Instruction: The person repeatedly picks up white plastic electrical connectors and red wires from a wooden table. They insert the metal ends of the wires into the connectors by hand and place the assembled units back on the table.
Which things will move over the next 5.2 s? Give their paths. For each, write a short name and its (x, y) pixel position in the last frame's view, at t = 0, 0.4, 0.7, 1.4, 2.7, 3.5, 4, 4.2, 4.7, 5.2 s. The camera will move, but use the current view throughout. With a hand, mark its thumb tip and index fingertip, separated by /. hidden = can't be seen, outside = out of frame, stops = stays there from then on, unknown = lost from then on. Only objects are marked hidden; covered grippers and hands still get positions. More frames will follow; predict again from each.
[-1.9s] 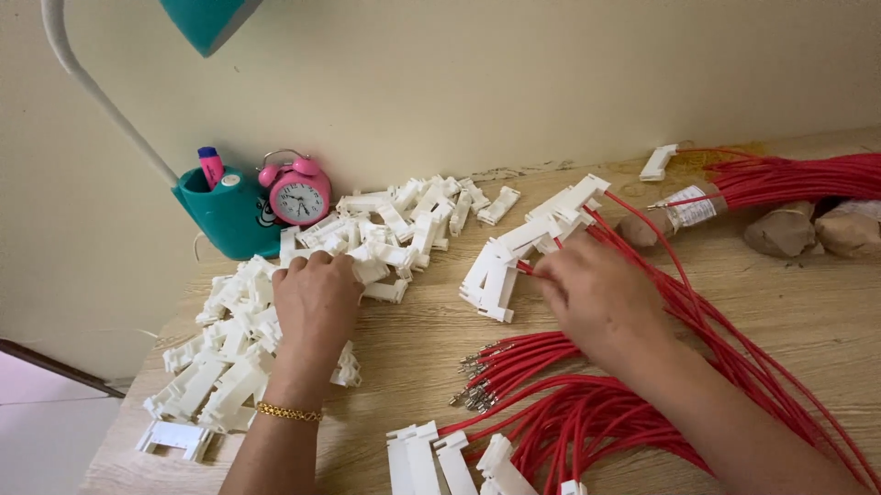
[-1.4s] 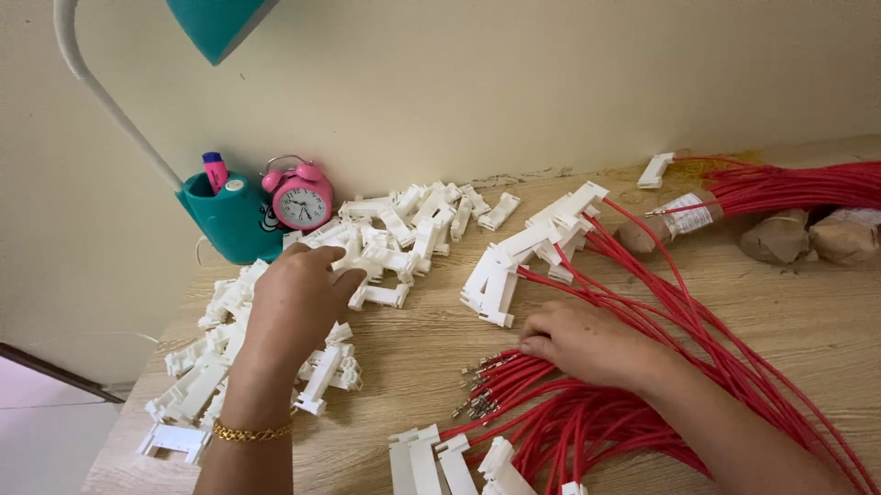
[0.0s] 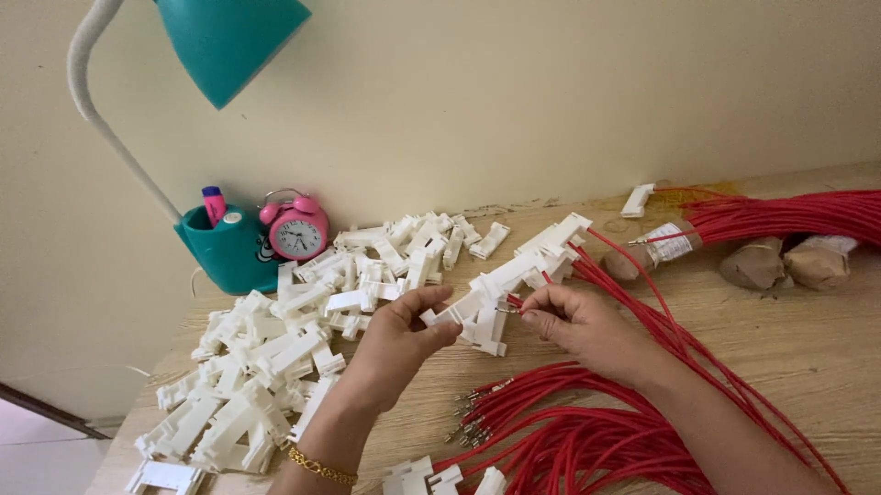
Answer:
white plastic connector: (449, 316) (482, 324) (491, 327) (467, 320) (479, 332) (490, 340) (486, 337) (486, 338) (557, 249) (541, 241)
red wire with metal tip: (520, 312) (519, 313) (520, 315) (515, 315) (519, 318) (515, 326) (515, 329) (514, 329) (582, 259) (569, 257)
left hand: (458, 327)/(454, 293) (484, 342)/(485, 321) (476, 322)/(497, 312) (476, 340)/(459, 296) (505, 357)/(471, 299) (508, 360)/(485, 310) (502, 357)/(482, 306) (501, 358)/(481, 310) (398, 307)/(402, 273) (354, 326)/(379, 312)
right hand: (525, 315)/(521, 321) (526, 316)/(517, 310) (527, 317)/(514, 312) (522, 321)/(523, 334) (525, 322)/(534, 328) (520, 329)/(528, 333) (520, 332)/(524, 333) (522, 333)/(525, 338) (578, 263)/(582, 255) (572, 285)/(569, 262)

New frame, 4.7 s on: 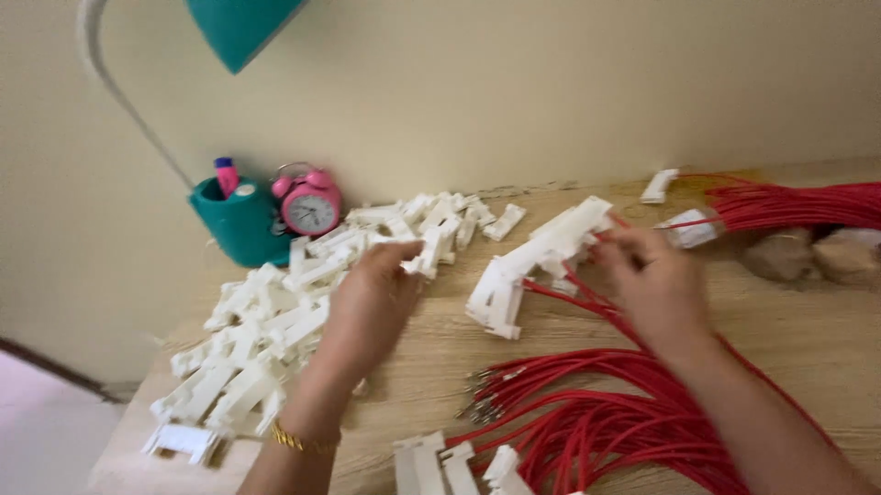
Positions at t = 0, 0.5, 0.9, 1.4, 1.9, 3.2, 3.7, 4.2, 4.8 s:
white plastic connector: (578, 228) (562, 219) stops
white plastic connector: hidden hidden hidden (397, 265) (463, 294) (491, 326) (491, 326) (494, 324) (499, 326)
red wire with metal tip: hidden hidden (529, 356) (528, 324) (543, 294) (537, 305) stops
left hand: (415, 282)/(420, 247) (369, 299)/(394, 286) (398, 282)/(401, 242) (398, 279)/(398, 257) (451, 284)/(470, 274) (487, 313)/(495, 291) (490, 315)/(490, 287) (493, 315)/(494, 298) (502, 324)/(502, 304)
right hand: (600, 244)/(603, 235) (592, 265)/(589, 242) (530, 365)/(529, 359) (539, 324)/(536, 332) (551, 298)/(563, 316) (542, 307)/(554, 318) (545, 311)/(553, 317) stops

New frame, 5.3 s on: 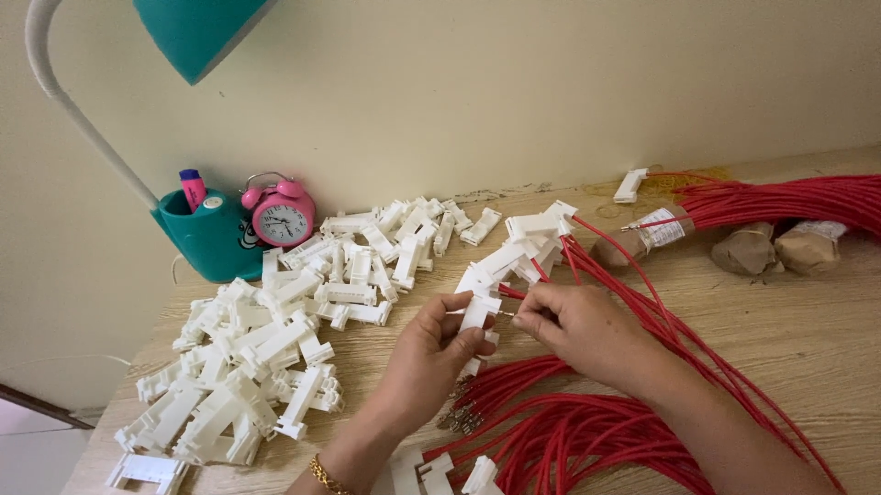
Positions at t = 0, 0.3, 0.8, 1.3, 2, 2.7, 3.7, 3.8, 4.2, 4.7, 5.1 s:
white plastic connector: (475, 330) (472, 328) (476, 330) (486, 337) (485, 336) (589, 210) (530, 235) (530, 235) hidden hidden hidden
white plastic connector: hidden hidden hidden hidden hidden hidden (411, 235) (410, 236) (401, 256) (434, 313) (448, 322)
red wire with metal tip: (512, 315) (515, 313) (513, 313) (512, 320) (513, 323) (600, 234) hidden hidden hidden hidden hidden
red wire with metal tip: hidden hidden hidden hidden hidden hidden (498, 364) (497, 364) (492, 369) (486, 332) (492, 315)
left hand: (480, 331)/(477, 308) (476, 328)/(468, 307) (479, 330)/(479, 317) (493, 342)/(485, 322) (492, 345)/(485, 317) (367, 289)/(373, 261) (411, 263)/(415, 237) (408, 262)/(414, 236) (410, 277)/(402, 231) (423, 306)/(427, 273) (440, 313)/(448, 280)
right hand: (520, 321)/(529, 327) (522, 319)/(529, 330) (518, 320)/(528, 322) (514, 324)/(524, 332) (518, 323)/(528, 334) (595, 246)/(602, 242) (508, 359)/(510, 361) (504, 369)/(514, 366) (493, 365)/(500, 363) (495, 329)/(493, 339) (500, 318)/(505, 330)

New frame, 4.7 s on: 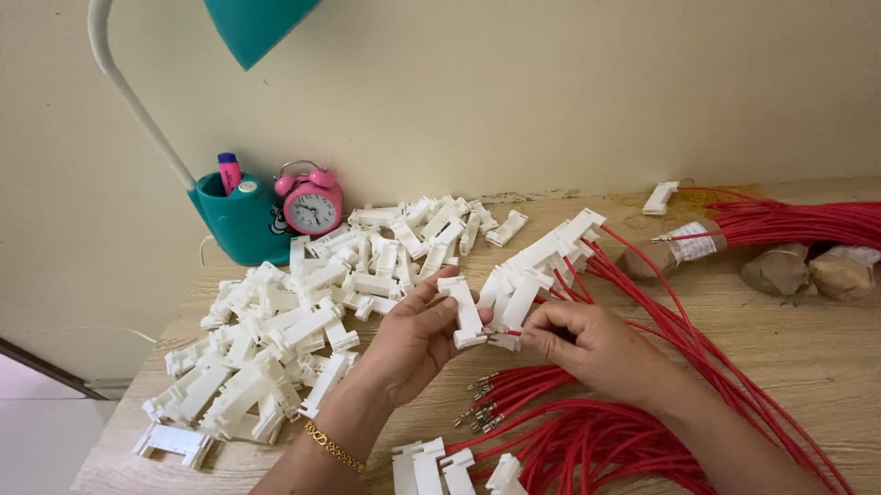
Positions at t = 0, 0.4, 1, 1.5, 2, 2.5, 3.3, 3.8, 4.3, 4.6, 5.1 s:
white plastic connector: (463, 311) (478, 320) (481, 316) (484, 305) (495, 304) (476, 323) (486, 336) (483, 332) (486, 333) (493, 312) (577, 218)
red wire with metal tip: (515, 333) (524, 317) (529, 318) (533, 307) (533, 302) (522, 323) (523, 320) (514, 321) (512, 320) (521, 302) (616, 237)
left hand: (453, 303)/(457, 270) (472, 310)/(480, 279) (479, 317)/(470, 305) (465, 300)/(469, 290) (479, 315)/(484, 291) (473, 330)/(472, 301) (483, 335)/(478, 305) (480, 333)/(473, 300) (486, 338)/(479, 302) (481, 331)/(472, 286) (368, 298)/(374, 268)
right hand: (525, 331)/(521, 340) (531, 320)/(535, 332) (530, 320)/(532, 334) (540, 309)/(550, 327) (540, 308)/(556, 330) (531, 327)/(541, 349) (528, 325)/(542, 341) (532, 324)/(528, 332) (528, 324)/(524, 334) (531, 304)/(531, 306) (619, 257)/(618, 254)

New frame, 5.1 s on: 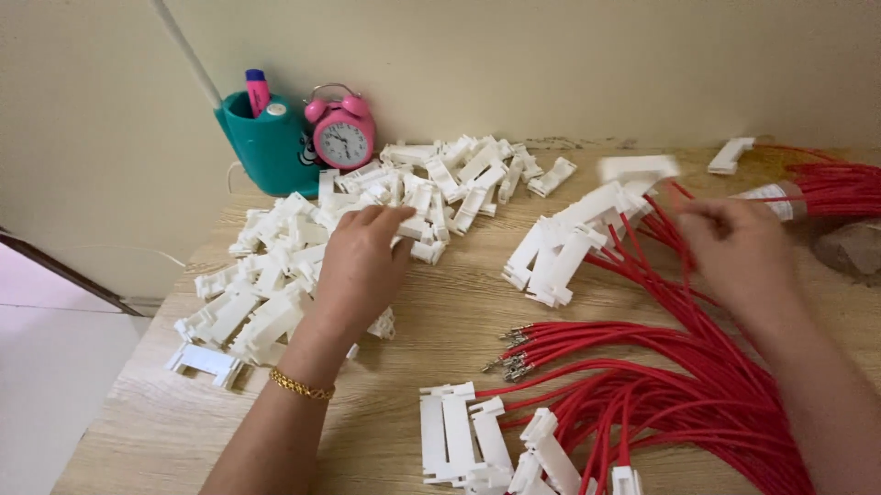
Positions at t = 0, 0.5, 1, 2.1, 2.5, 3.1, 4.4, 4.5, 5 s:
white plastic connector: (639, 169) (582, 194) stops
white plastic connector: hidden hidden hidden (347, 266) (452, 285) (497, 301) (507, 328) stops
red wire with metal tip: hidden (542, 329) (550, 328) (553, 314) (555, 296) (555, 285) (556, 295) stops
left hand: (402, 240)/(410, 208) (434, 270)/(445, 266) (380, 290)/(401, 272) (362, 322)/(366, 268) (460, 293)/(475, 255) (501, 305)/(520, 274) (510, 305)/(511, 286) (506, 301)/(509, 283) (514, 301)/(509, 282)
right hand: (683, 217)/(682, 213) (551, 342)/(545, 324) (556, 340)/(566, 337) (560, 314)/(556, 324) (563, 295)/(567, 310) (565, 289)/(561, 295) (564, 295)/(568, 309) stops

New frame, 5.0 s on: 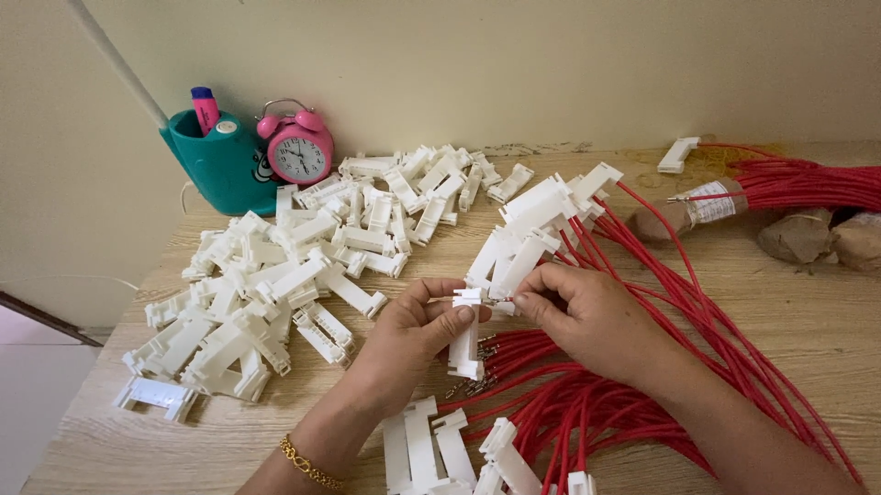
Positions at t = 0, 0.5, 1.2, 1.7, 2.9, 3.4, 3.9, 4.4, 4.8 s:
white plastic connector: (467, 334) (466, 327) (468, 321) (468, 316) (542, 216) (564, 181) stops
white plastic connector: (352, 292) (352, 292) (352, 292) (352, 292) (352, 292) (352, 292) (372, 297) (349, 303) (409, 317)
red wire with metal tip: (511, 298) (509, 301) (511, 293) (511, 294) (567, 232) (593, 195) hidden hidden hidden
red wire with metal tip: hidden hidden hidden hidden hidden hidden (502, 331) (504, 338) (512, 364)
left hand: (470, 309)/(465, 290) (474, 310)/(461, 294) (476, 312)/(468, 283) (476, 315)/(465, 281) (439, 298)/(429, 241) (356, 311)/(374, 286) (370, 305)/(366, 306) (361, 303)/(359, 300) (417, 324)/(414, 312)
right hand: (520, 301)/(526, 313) (516, 302)/(523, 318) (520, 294)/(523, 310) (519, 295)/(521, 313) (572, 234)/(565, 223) (603, 232)/(597, 204) (509, 341)/(508, 332) (508, 337)/(523, 336) (507, 355)/(537, 361)

